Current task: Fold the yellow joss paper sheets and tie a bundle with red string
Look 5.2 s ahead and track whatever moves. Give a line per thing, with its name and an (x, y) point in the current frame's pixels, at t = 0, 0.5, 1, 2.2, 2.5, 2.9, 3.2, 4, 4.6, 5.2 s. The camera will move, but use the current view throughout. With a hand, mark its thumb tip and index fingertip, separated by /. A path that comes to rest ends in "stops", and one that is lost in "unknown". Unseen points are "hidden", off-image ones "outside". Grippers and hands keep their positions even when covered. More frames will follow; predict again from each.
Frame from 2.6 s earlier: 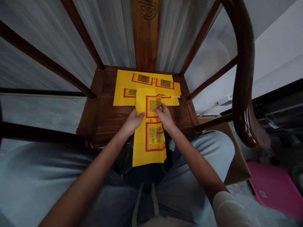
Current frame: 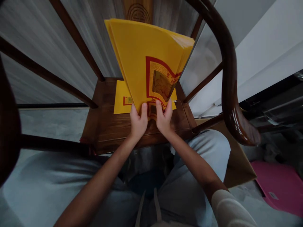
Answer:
stack of yellow joss paper: (151, 82) (152, 84) (149, 86) (149, 90) (149, 90) (152, 91) (150, 92) (147, 95) (151, 116) (146, 117)
left hand: (146, 103)/(144, 97) (151, 106)/(149, 100) (145, 109)/(146, 102) (146, 107)/(133, 99) (142, 109)/(132, 100) (141, 107)/(136, 100) (140, 108)/(138, 105) (141, 100)/(145, 98) (152, 113)/(154, 114) (147, 117)/(150, 118)
right hand: (157, 100)/(159, 93) (160, 100)/(160, 98) (158, 102)/(158, 100) (161, 107)/(160, 101) (159, 110)/(162, 99) (163, 106)/(168, 93) (163, 104)/(164, 96) (158, 96)/(159, 95) (155, 107)/(154, 106) (156, 116)/(157, 119)

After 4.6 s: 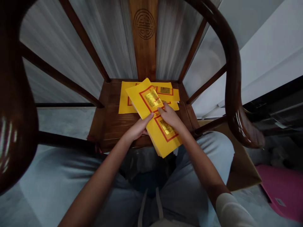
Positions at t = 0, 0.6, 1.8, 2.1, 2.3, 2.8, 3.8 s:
stack of yellow joss paper: (154, 116) (149, 117) (154, 126) (155, 125) (154, 127) (157, 127) (157, 127)
red string: hidden hidden hidden hidden hidden (110, 154) (135, 109)
left hand: (155, 113)/(157, 114) (150, 117)/(153, 118) (151, 117)/(155, 115) (152, 116)/(154, 110) (145, 117)/(149, 111) (103, 153)/(111, 149) (104, 153)/(105, 150)
right hand: (158, 108)/(157, 107) (159, 116)/(160, 119) (165, 118)/(163, 115) (164, 115)/(162, 109) (156, 117)/(152, 114) (110, 157)/(114, 151) (145, 112)/(147, 110)

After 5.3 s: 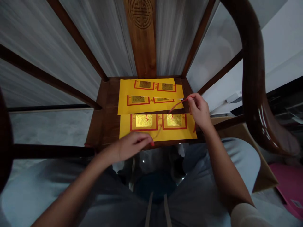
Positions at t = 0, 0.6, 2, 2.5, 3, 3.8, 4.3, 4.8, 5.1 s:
red string: (169, 112) (171, 132) (170, 130) (170, 130) (170, 130) (170, 127) (174, 120) (175, 130) (175, 133)
left hand: (151, 138)/(152, 145) (167, 164)/(166, 174) (165, 163)/(164, 173) (165, 164)/(164, 173) (165, 163)/(165, 173) (162, 161)/(159, 171) (151, 121)/(154, 123) (152, 119)/(155, 115) (151, 120)/(155, 115)
right hand: (188, 98)/(187, 101) (178, 103)/(177, 106) (176, 101)/(174, 104) (176, 101)/(174, 104) (176, 101)/(175, 104) (180, 99)/(178, 102) (198, 93)/(195, 93) (170, 110)/(165, 111) (165, 115)/(160, 113)

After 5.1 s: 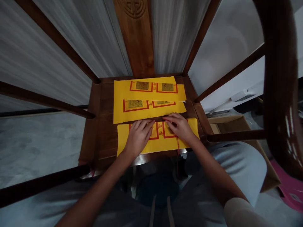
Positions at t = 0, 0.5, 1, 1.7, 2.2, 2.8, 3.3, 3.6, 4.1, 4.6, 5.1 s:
red string: (178, 141) (179, 143) (180, 143) (183, 143) (182, 141) (185, 142) (187, 146) (187, 145) (175, 145) (169, 127) (155, 71)
left hand: (151, 128)/(155, 122) (148, 129)/(150, 122) (145, 128)/(147, 122) (140, 126)/(146, 122) (155, 128)/(157, 119) (155, 127)/(156, 119) (157, 125)/(156, 120) (157, 124)/(155, 123) stops
right hand: (166, 121)/(161, 119) (166, 121)/(162, 122) (165, 120)/(163, 121) (169, 119)/(168, 121) (169, 119)/(166, 121) (165, 123)/(166, 122) (166, 123)/(167, 123) (165, 124)/(166, 122) (160, 135)/(158, 137) (157, 96)/(156, 97) (172, 22)/(164, 25)

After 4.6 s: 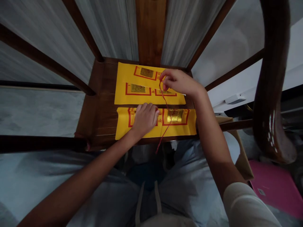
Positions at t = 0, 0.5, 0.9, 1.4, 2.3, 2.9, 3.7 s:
stack of yellow joss paper: (157, 123) (158, 123) (158, 123) (158, 123) (151, 107) (151, 115) (153, 122)
red string: (168, 113) (165, 55) (151, 88) (159, 99) (160, 129) (124, 100) (161, 126)
left hand: (159, 111)/(157, 111) (157, 111)/(157, 110) (157, 110)/(156, 108) (157, 111)/(158, 106) (141, 98)/(145, 95) (150, 103)/(152, 102) (154, 109)/(157, 107)
right hand: (162, 82)/(160, 82) (191, 9)/(183, 9) (174, 76)/(171, 77) (179, 99)/(177, 101) (172, 121)/(171, 125) (171, 127)/(170, 129) (159, 117)/(161, 119)

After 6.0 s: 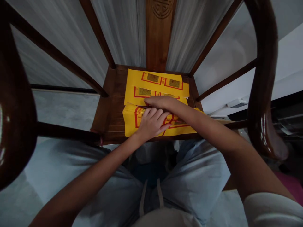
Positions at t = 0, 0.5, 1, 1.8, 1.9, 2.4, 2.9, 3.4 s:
stack of yellow joss paper: (162, 122) (157, 119) (156, 123) stops
red string: (141, 106) (160, 104) (157, 112) (160, 116) (161, 116) (162, 118) (162, 119) (162, 121)
left hand: (171, 124)/(168, 113) (164, 118)/(158, 108) (159, 116)/(158, 112) (166, 115)/(161, 118) (166, 114)/(162, 116) (163, 116)/(159, 117) (161, 114)/(159, 115) (158, 138)/(156, 133)
right hand: (152, 108)/(153, 110) (162, 105)/(164, 109) (161, 108)/(162, 112) (160, 108)/(161, 111) (160, 108)/(161, 110) (163, 108)/(163, 108) (154, 134)/(160, 133) (159, 136)/(163, 135)

